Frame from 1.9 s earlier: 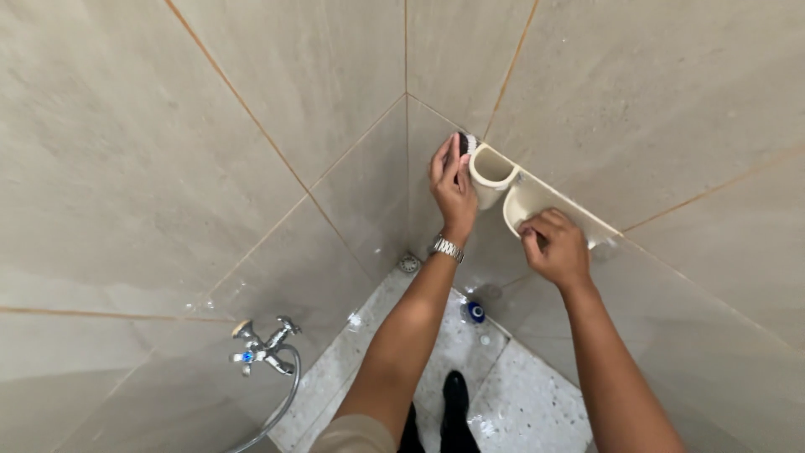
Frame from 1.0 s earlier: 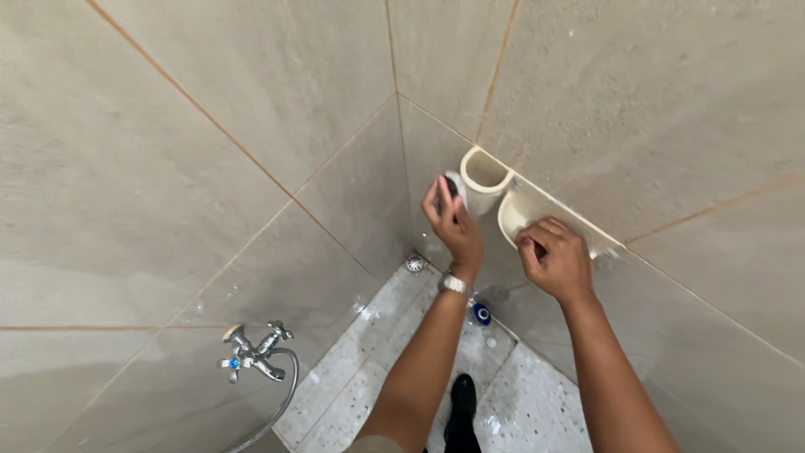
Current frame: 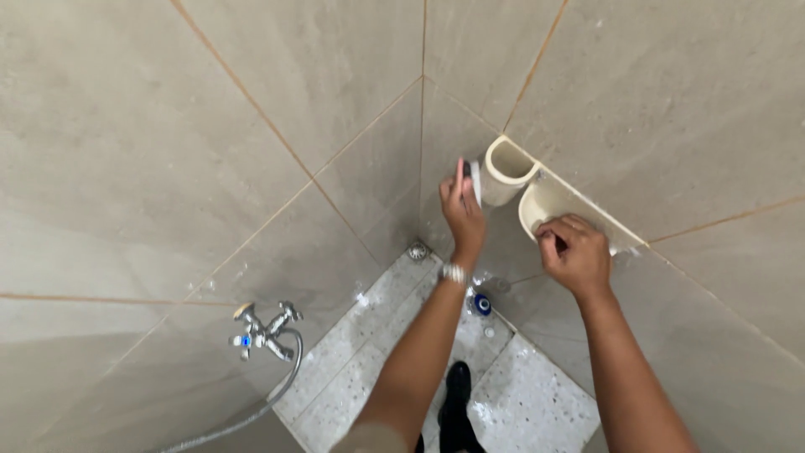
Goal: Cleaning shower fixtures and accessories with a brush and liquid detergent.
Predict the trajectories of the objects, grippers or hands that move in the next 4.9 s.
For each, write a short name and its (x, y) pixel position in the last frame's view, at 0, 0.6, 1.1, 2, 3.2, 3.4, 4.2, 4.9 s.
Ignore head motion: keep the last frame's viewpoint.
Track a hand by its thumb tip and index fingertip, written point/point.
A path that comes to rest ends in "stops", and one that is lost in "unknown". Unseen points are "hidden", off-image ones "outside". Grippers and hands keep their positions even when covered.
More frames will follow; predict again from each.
black scrub brush with white bristles: (470, 179) (479, 209) (481, 206) (499, 230) (482, 216) (513, 184) (502, 187) (505, 208)
left hand: (470, 183)/(463, 163) (461, 197)/(474, 187) (467, 201)/(478, 190) (477, 209)/(487, 197) (481, 212)/(465, 198) (534, 192)/(529, 179) (511, 192)/(516, 189) (514, 226)/(512, 226)
right hand: (545, 234)/(541, 234) (550, 233)/(543, 233) (543, 233)/(539, 234) (536, 236)/(533, 236) (542, 231)/(540, 232) (549, 230)/(547, 233) (558, 226)/(556, 230) (559, 220)/(557, 221)

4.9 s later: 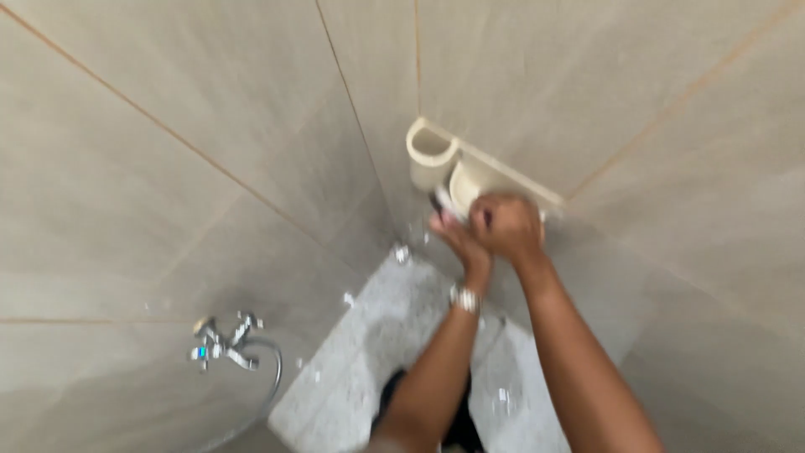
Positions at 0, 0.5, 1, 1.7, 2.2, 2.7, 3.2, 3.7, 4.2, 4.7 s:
black scrub brush with white bristles: (445, 206) (474, 212) (531, 256) (529, 244) (486, 267) (463, 255) (489, 265) (544, 268) (522, 275) (569, 262)
left hand: (455, 222)/(458, 222) (487, 226)/(468, 209) (509, 276)/(521, 259) (462, 204)/(469, 202) (467, 216)/(472, 214) (465, 216)/(467, 219) (459, 219)/(464, 223) (466, 220)/(466, 218) (465, 214)/(467, 210) (458, 218)/(465, 212)
right hand: (481, 210)/(481, 212) (543, 258)/(536, 247) (520, 267)/(534, 253) (516, 250)/(542, 244) (491, 270)/(490, 261) (479, 262)/(480, 253) (495, 269)/(502, 261) (528, 275)/(544, 272) (512, 277)/(530, 275) (568, 271)/(567, 260)

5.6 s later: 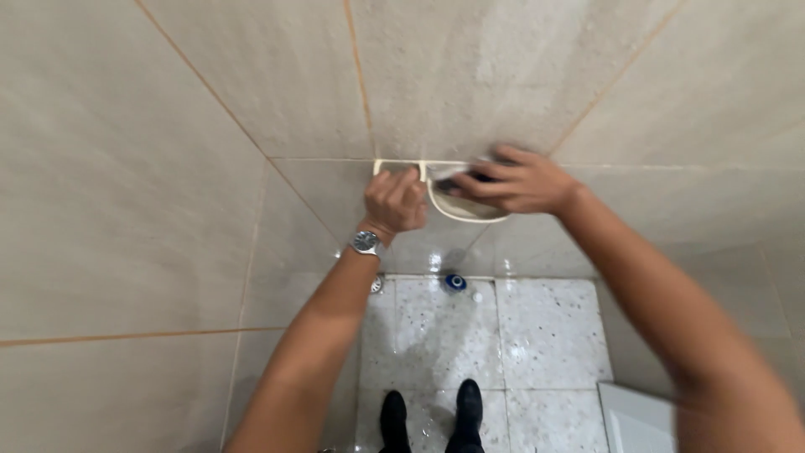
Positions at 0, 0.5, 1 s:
black scrub brush with white bristles: (463, 182) (487, 189) (509, 168)
right hand: (502, 194)/(470, 191) (499, 182)/(470, 188) (515, 177)/(493, 181)

